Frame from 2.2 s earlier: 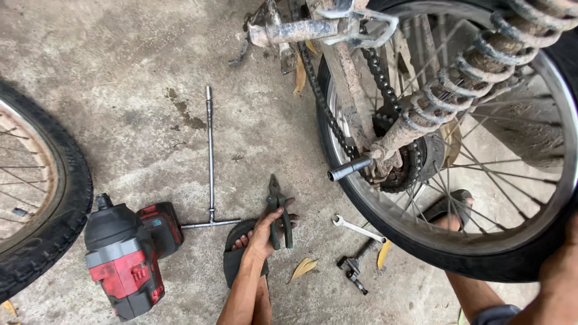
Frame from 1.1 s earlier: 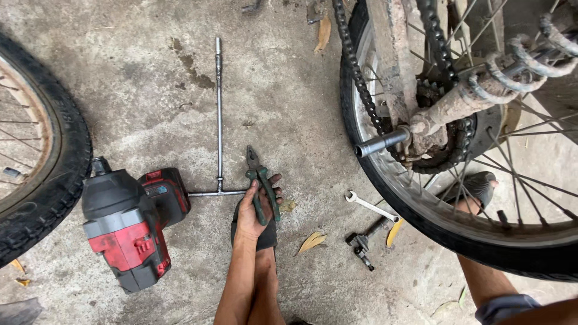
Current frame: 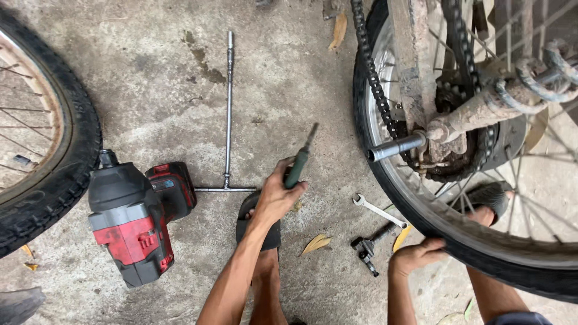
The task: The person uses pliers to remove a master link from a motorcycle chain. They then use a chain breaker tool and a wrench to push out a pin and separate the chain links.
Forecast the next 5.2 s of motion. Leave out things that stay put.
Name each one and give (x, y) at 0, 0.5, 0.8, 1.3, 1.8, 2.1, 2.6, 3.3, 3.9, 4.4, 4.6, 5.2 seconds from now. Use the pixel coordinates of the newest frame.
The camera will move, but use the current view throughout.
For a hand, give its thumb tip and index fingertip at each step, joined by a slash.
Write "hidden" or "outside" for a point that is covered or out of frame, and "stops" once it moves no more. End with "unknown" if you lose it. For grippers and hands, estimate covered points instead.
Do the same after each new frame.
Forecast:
green-handled pliers: (302, 157) (328, 123) (334, 116) (333, 113) (332, 111) (333, 115) (325, 114) (303, 122) (348, 128) (364, 128) (344, 138) (312, 152)
motorcycle drive chain: (388, 119) (382, 105) (372, 90) (370, 94) (370, 95) (366, 95) (369, 97) (378, 103) (379, 99) (384, 93) (357, 98) (372, 102)
left hand: (306, 185)/(297, 163) (306, 151)/(312, 145) (309, 141)/(317, 129) (303, 140)/(318, 129) (298, 136)/(310, 133) (324, 138)/(322, 130) (307, 144)/(311, 126) (297, 160)/(295, 140) (335, 159)/(336, 155) (355, 154)/(355, 152) (334, 166)/(329, 164) (308, 183)/(303, 170)
right hand: (442, 239)/(460, 240) (383, 115)/(378, 106) (387, 99)/(376, 111) (378, 109)/(375, 116) (374, 107)/(374, 117) (370, 105)/(369, 114) (374, 105)/(374, 105) (348, 126)/(342, 127) (386, 116)/(379, 108) (396, 116)/(386, 116) (369, 122)/(360, 118) (352, 161)/(364, 149)

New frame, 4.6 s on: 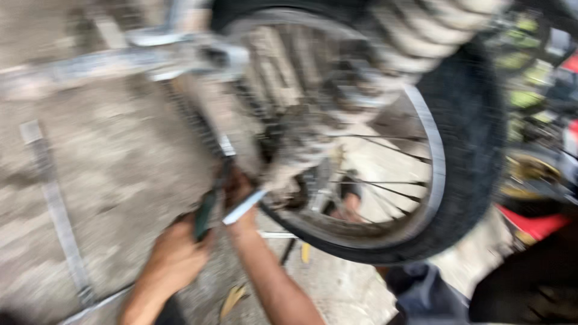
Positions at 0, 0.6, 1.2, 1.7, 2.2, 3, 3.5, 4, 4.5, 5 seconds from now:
green-handled pliers: (210, 200) (191, 218) (159, 236) stops
motorcycle drive chain: (217, 149) (241, 139) (232, 149) (215, 154) (218, 150) (232, 146) (236, 144) (239, 144) stops
left hand: (212, 231)/(208, 228) (198, 251)/(190, 237) (208, 155)/(215, 161) (221, 163)/(222, 167) (229, 166)/(220, 165) (246, 157)/(241, 156) (248, 156)/(245, 153) (247, 157)/(246, 156) (240, 156)/(240, 158) (247, 153)/(248, 157)
right hand: (236, 168)/(227, 167) (243, 199)/(250, 183) (242, 159)/(242, 153) (236, 159)/(235, 155) (229, 164)/(228, 166) (241, 172)/(240, 173) (238, 173)/(242, 174) (238, 172)/(242, 176) (238, 169)/(242, 175) (242, 167)/(243, 169)

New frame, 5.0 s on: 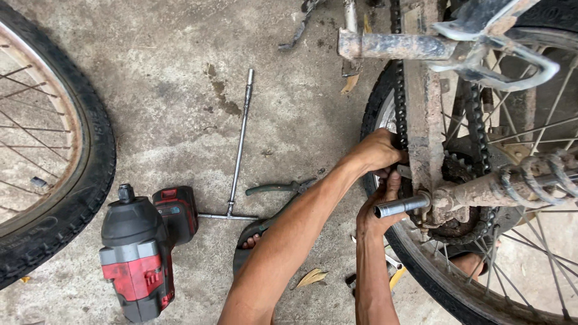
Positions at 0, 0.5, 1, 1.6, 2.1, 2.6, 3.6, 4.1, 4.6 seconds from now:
motorcycle drive chain: (403, 142) (446, 240) (432, 229) (422, 222) (427, 218) (428, 221) (433, 224) (423, 201) (434, 227)
dark metal chain breaker tool: (351, 282) (351, 282) (351, 282) (351, 282) (351, 282) (365, 284) (312, 230) outside (395, 303)
silver combination wrench: (392, 262) (392, 262) (392, 262) (392, 262) (387, 262) (318, 269) stops
small metal master link: hidden (333, 139) hidden hidden (326, 172) stops
left hand: (403, 158)/(398, 161) (348, 138)/(345, 140) (323, 227)/(318, 213) (385, 262)/(384, 249) (384, 263)/(384, 247) (375, 250)/(379, 237) (302, 236)/(303, 246) outside (380, 289)/(369, 291)
right hand: (398, 168)/(397, 170) (382, 221)/(386, 222) (409, 289)/(405, 270) (371, 248)/(368, 249) (352, 265)/(356, 252) (368, 276)/(384, 271) (386, 225)/(385, 218) (385, 250)/(383, 241) (420, 299)/(402, 285)

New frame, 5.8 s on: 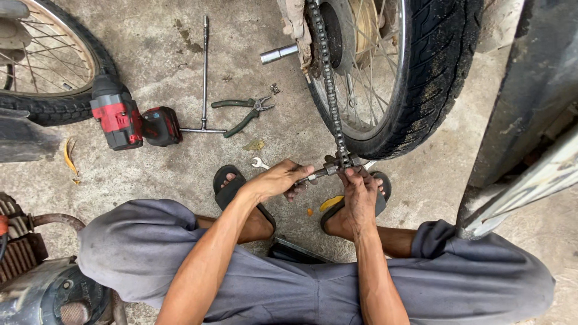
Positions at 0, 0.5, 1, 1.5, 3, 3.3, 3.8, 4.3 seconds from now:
dark metal chain breaker tool: (327, 170) (327, 175) (319, 172) (315, 170) stops
left hand: (316, 167)/(312, 185) (298, 173)/(300, 183) (305, 179)/(308, 177) (298, 176)/(304, 178) (286, 174)/(288, 170) (282, 172)/(288, 177) (284, 171)/(288, 179) (293, 178)/(285, 166)
right hand: (349, 170)/(350, 172) (344, 169)/(347, 176) (334, 167)/(332, 171) (328, 168)/(327, 176) (330, 167)/(329, 169) stops

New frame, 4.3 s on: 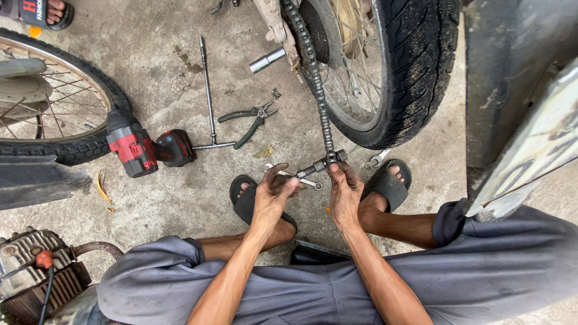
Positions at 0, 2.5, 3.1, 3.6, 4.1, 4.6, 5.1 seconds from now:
motorcycle drive chain: (319, 90) (314, 90) (314, 87) (315, 85) (316, 85) (314, 84) (314, 79)
dark metal chain breaker tool: (319, 165) (312, 169) (319, 163) (320, 161) (324, 160) (327, 153) (327, 152)
left hand: (297, 180)/(290, 169) (300, 183)/(292, 174) (306, 173)/(309, 168) (306, 166)/(309, 164) (312, 163)/(315, 162) (316, 158)/(319, 157) (319, 158)/(321, 155)
right hand: (332, 164)/(331, 164) (332, 168)/(331, 166) (333, 165)/(332, 170) (334, 165)/(333, 173) (341, 167)/(342, 174) (344, 162)/(345, 163) (348, 152)/(351, 151)

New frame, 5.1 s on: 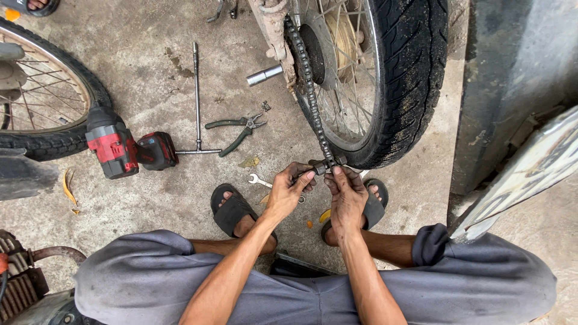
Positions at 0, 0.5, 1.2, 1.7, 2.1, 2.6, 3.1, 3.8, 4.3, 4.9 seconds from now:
dark metal chain breaker tool: (320, 168) (315, 170) (321, 180) stops
left hand: (312, 173)/(313, 170) (306, 175)/(307, 172) (305, 175)/(308, 192) (303, 173)/(306, 183) (308, 183)/(306, 180) (309, 181)/(308, 178) (306, 180)/(306, 173) (304, 177)/(307, 190) (310, 184)/(309, 182) (310, 187)/(309, 184)
right hand: (338, 170)/(341, 168) (328, 176)/(326, 173) (338, 180)/(338, 182) (335, 182)/(336, 183) (335, 180)/(334, 185) (334, 181)/(333, 182) (334, 180)/(334, 187) (333, 179)/(332, 187) (336, 179)/(335, 187) (335, 178)/(331, 182)

